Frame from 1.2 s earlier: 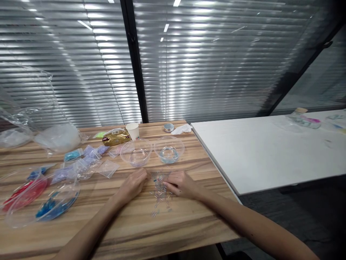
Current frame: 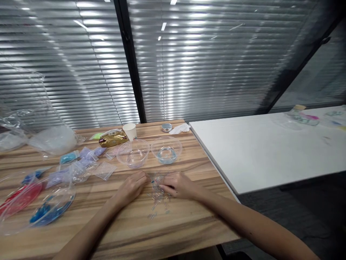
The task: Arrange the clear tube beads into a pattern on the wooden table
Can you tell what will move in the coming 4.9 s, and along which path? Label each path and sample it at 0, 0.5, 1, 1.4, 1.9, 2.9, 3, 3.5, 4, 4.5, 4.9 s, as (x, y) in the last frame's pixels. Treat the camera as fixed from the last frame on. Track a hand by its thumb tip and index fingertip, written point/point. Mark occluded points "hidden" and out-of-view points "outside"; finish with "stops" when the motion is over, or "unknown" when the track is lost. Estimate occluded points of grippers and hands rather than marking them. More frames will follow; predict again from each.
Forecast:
left hand: (146, 181)/(149, 186) (147, 181)/(150, 185) (146, 181)/(151, 184) (144, 180)/(152, 181) (142, 179)/(151, 179) (143, 178)/(150, 179) (143, 178)/(150, 178) (146, 181)/(153, 179) (153, 187)/(160, 186) (155, 190)/(162, 189) (156, 190)/(163, 190)

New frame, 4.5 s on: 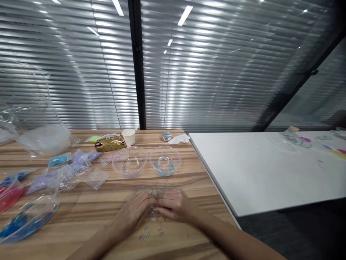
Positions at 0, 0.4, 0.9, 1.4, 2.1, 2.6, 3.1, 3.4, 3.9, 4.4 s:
left hand: (151, 206)/(158, 205) (152, 206)/(159, 207) (155, 209)/(160, 210) (154, 206)/(161, 208) (154, 201)/(159, 201) (156, 202)/(157, 200) (155, 202)/(155, 200) (147, 190)/(148, 190) (148, 189)/(149, 194) (154, 199)/(157, 203)
right hand: (156, 210)/(157, 208) (156, 209)/(157, 210) (157, 210)/(160, 214) (158, 207)/(158, 208) (154, 205)/(159, 207) (155, 205)/(157, 207) (155, 204)/(158, 207) (159, 200)/(161, 205) (161, 191)/(161, 197) (163, 186)/(165, 195)

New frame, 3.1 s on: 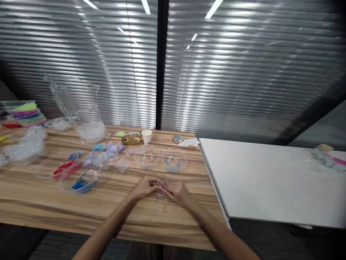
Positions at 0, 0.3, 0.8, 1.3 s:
left hand: (163, 188)/(163, 187) (157, 178)/(158, 179) (159, 178)/(159, 182) (162, 186)/(164, 189)
right hand: (163, 189)/(164, 192) (166, 187)/(167, 191) (168, 181)/(168, 186) (170, 178)/(170, 185)

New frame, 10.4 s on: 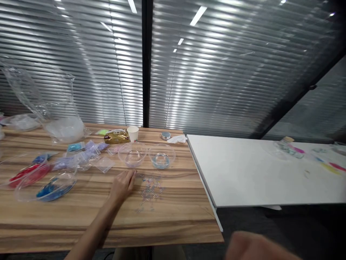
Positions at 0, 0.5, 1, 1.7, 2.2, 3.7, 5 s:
left hand: (135, 174)/(137, 175) (135, 173)/(136, 174) (137, 176)/(139, 176) (143, 171)/(149, 167) (145, 172)/(152, 170) (139, 170)/(139, 174) (135, 175)/(135, 176)

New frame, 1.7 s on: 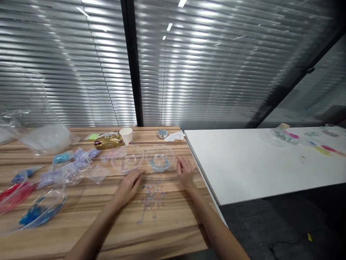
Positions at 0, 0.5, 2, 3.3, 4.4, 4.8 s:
left hand: (142, 178)/(148, 173) (144, 179)/(151, 175) (137, 178)/(138, 181) (133, 184)/(133, 183) (138, 181)/(138, 182) (138, 181)/(137, 184)
right hand: (181, 162)/(175, 157) (160, 176)/(155, 176) (164, 172)/(158, 173) stops

